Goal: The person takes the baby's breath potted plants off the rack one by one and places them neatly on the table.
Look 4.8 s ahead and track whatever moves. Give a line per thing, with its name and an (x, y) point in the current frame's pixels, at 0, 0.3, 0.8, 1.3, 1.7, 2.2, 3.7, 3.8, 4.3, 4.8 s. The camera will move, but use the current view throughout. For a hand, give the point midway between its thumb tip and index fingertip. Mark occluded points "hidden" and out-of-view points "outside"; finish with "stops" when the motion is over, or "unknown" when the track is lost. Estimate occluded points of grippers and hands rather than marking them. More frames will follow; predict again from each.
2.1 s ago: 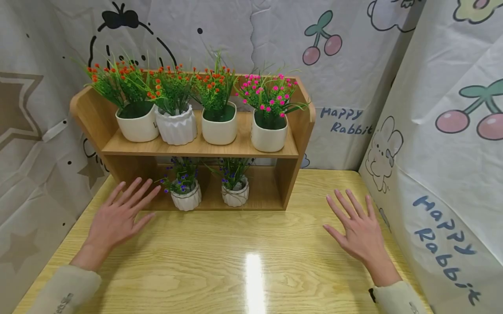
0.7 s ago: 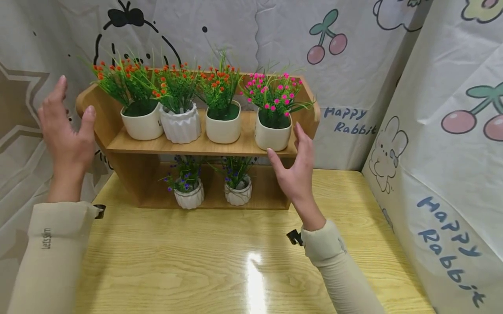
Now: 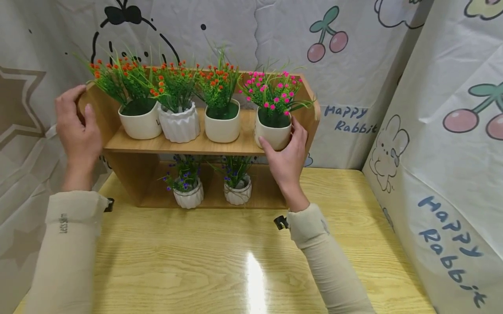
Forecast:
pink flowers in smooth white pot: (273, 124) (274, 123) (274, 124) (273, 128) (275, 134) (286, 154) (334, 176) (330, 176) (319, 184) (314, 187)
right hand: (275, 127) (275, 128) (274, 128) (273, 133) (276, 142) (289, 163) (334, 185) (331, 185) (321, 191) (317, 194)

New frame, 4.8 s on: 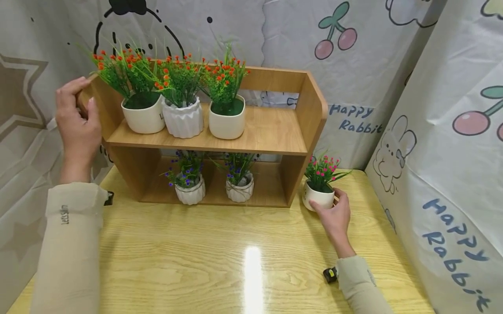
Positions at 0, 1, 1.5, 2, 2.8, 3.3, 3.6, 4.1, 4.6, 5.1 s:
orange flowers in smooth white pot: (226, 110) (226, 110) (226, 110) (226, 110) (226, 110) (226, 110) (227, 110) (227, 110) (229, 112) (239, 117)
right hand: (320, 194) (320, 198) (320, 199) (331, 190) (270, 143) (238, 111) (235, 111) (233, 113) (235, 114) (246, 120)

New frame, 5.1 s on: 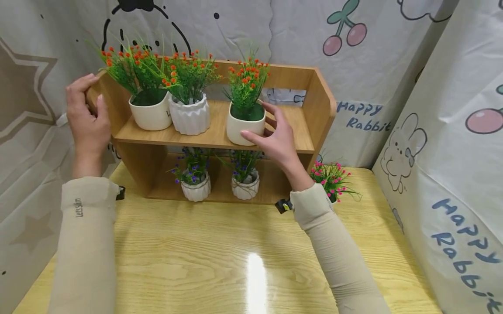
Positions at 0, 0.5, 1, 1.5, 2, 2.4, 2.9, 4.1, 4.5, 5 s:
orange flowers in smooth white pot: (246, 114) (260, 131) (294, 156) (335, 167) (366, 176) (374, 180) (372, 183) (360, 195) (358, 197) (359, 200)
right hand: (253, 118) (267, 136) (299, 165) (336, 180) (365, 186) (374, 188) (371, 190) (361, 199) (359, 201) (360, 203)

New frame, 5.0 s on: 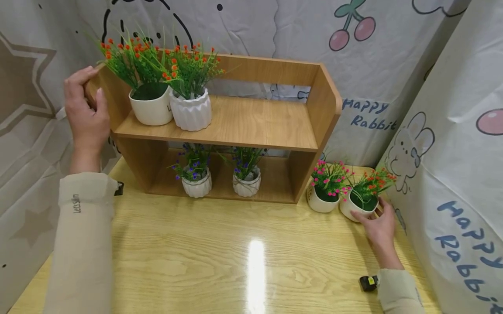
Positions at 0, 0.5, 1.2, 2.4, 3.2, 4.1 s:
orange flowers in ribbed white pot: (191, 99) (191, 99) (191, 99) (191, 99) (190, 100) (203, 103)
right hand: (363, 203) (363, 203) (369, 181) (208, 106) (196, 104) (209, 108)

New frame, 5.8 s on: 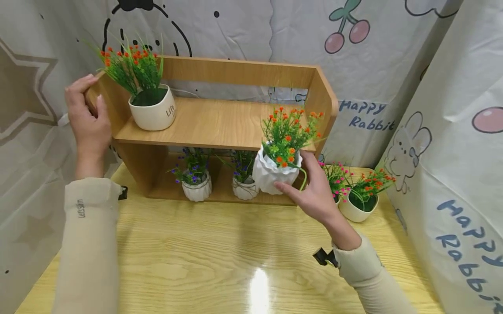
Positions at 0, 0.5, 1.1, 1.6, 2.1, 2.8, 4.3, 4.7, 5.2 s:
orange flowers in ribbed white pot: (280, 159) (308, 187) (321, 205) (326, 215) stops
right hand: (281, 166) (308, 195) (322, 210) (328, 219) (329, 222) (328, 225) (345, 215) (303, 180) (206, 123)

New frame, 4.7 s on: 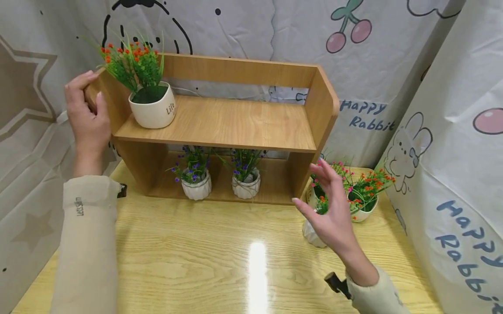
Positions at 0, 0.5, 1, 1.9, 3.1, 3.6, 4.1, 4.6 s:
orange flowers in white 'Life' pot: (148, 95) (148, 95) (148, 95) (148, 95) (154, 101) (174, 110) (211, 124) (262, 140)
right hand: (304, 180) (207, 121) (173, 101) (160, 102) (167, 110) (187, 118) (222, 132) (272, 148)

